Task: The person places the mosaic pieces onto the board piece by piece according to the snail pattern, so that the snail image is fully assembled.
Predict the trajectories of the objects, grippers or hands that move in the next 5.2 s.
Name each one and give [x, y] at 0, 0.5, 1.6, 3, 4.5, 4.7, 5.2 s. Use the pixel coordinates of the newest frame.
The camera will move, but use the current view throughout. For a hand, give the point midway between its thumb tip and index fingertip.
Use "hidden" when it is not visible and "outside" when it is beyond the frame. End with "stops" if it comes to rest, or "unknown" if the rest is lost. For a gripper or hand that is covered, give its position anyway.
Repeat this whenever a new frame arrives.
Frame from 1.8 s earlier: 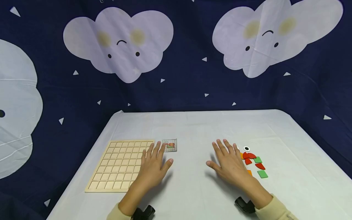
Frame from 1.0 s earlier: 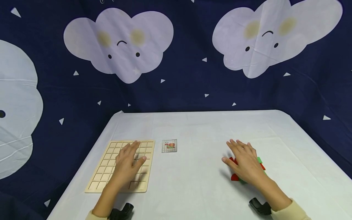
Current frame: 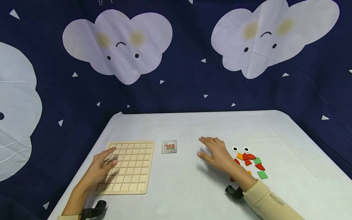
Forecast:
wooden grid board: [122, 167] [122, 167] [122, 167] [122, 167] [174, 167] [180, 166] [187, 165]
snail pattern card: [169, 147] [169, 147] [169, 147] [170, 147] [208, 145] [213, 145] [219, 144]
left hand: [116, 154] [109, 157] [106, 162] [103, 164] [149, 166] [155, 165] [162, 163]
right hand: [200, 147] [186, 145] [172, 145] [174, 147] [214, 146] [218, 145] [225, 145]

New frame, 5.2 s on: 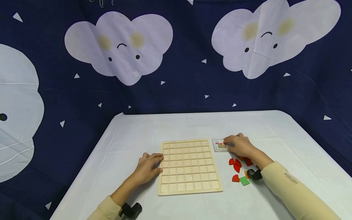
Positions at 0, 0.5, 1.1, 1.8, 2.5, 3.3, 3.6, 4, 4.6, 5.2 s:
red quarter-circle piece: [253, 157] [253, 157] [253, 157] [253, 157] [253, 157] [253, 157] [253, 157] [253, 157] [252, 153] [221, 149]
right hand: [226, 145] [229, 145] [229, 145] [242, 146] [255, 158] [254, 158] [253, 158] [253, 158] [252, 155] [222, 149]

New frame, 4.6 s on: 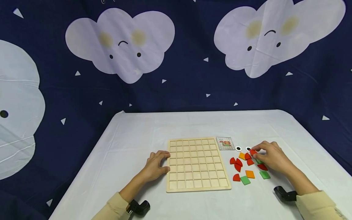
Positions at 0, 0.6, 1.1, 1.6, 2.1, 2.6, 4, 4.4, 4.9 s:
red quarter-circle piece: [254, 152] [222, 148] [209, 150] [207, 152] stops
right hand: [253, 154] [223, 149] [210, 150] [209, 153] [209, 154] [213, 151] [241, 161] [244, 165] [242, 165]

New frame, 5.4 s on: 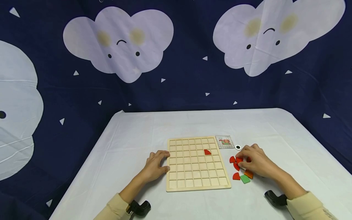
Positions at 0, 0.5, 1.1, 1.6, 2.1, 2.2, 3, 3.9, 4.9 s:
red quarter-circle piece: [239, 160] [220, 156] [210, 157] stops
orange square piece: [241, 155] [241, 155] [241, 155] [241, 155] [241, 155] [241, 155] [241, 155] [241, 157] [211, 148]
right hand: [238, 162] [218, 158] [208, 158] [208, 159] [208, 159] [209, 158] [241, 154] [241, 158] [211, 149]

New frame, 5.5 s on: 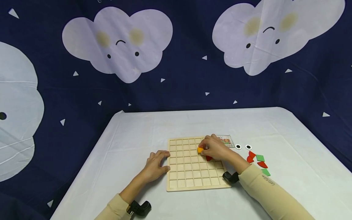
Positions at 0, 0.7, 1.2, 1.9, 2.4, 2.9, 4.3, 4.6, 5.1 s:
orange square piece: [249, 174] [249, 174] [249, 174] [249, 174] [249, 174] [249, 172] [218, 158] [207, 159] [202, 159]
right hand: [200, 151] [200, 153] [201, 150] [224, 150] [241, 162] [247, 172] [218, 159] [205, 161] [201, 160]

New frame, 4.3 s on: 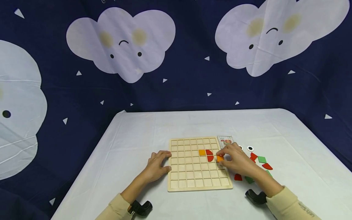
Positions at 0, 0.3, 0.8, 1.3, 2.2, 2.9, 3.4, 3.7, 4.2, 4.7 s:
orange square piece: [220, 159] [208, 160] [203, 159] stops
red quarter-circle piece: [252, 161] [252, 161] [252, 161] [252, 161] [252, 161] [252, 161] [251, 161] [251, 161] [229, 153] [202, 150]
right hand: [220, 160] [207, 162] [202, 160] [203, 160] [235, 156] [252, 162] [254, 162] [253, 162] [231, 154] [204, 151]

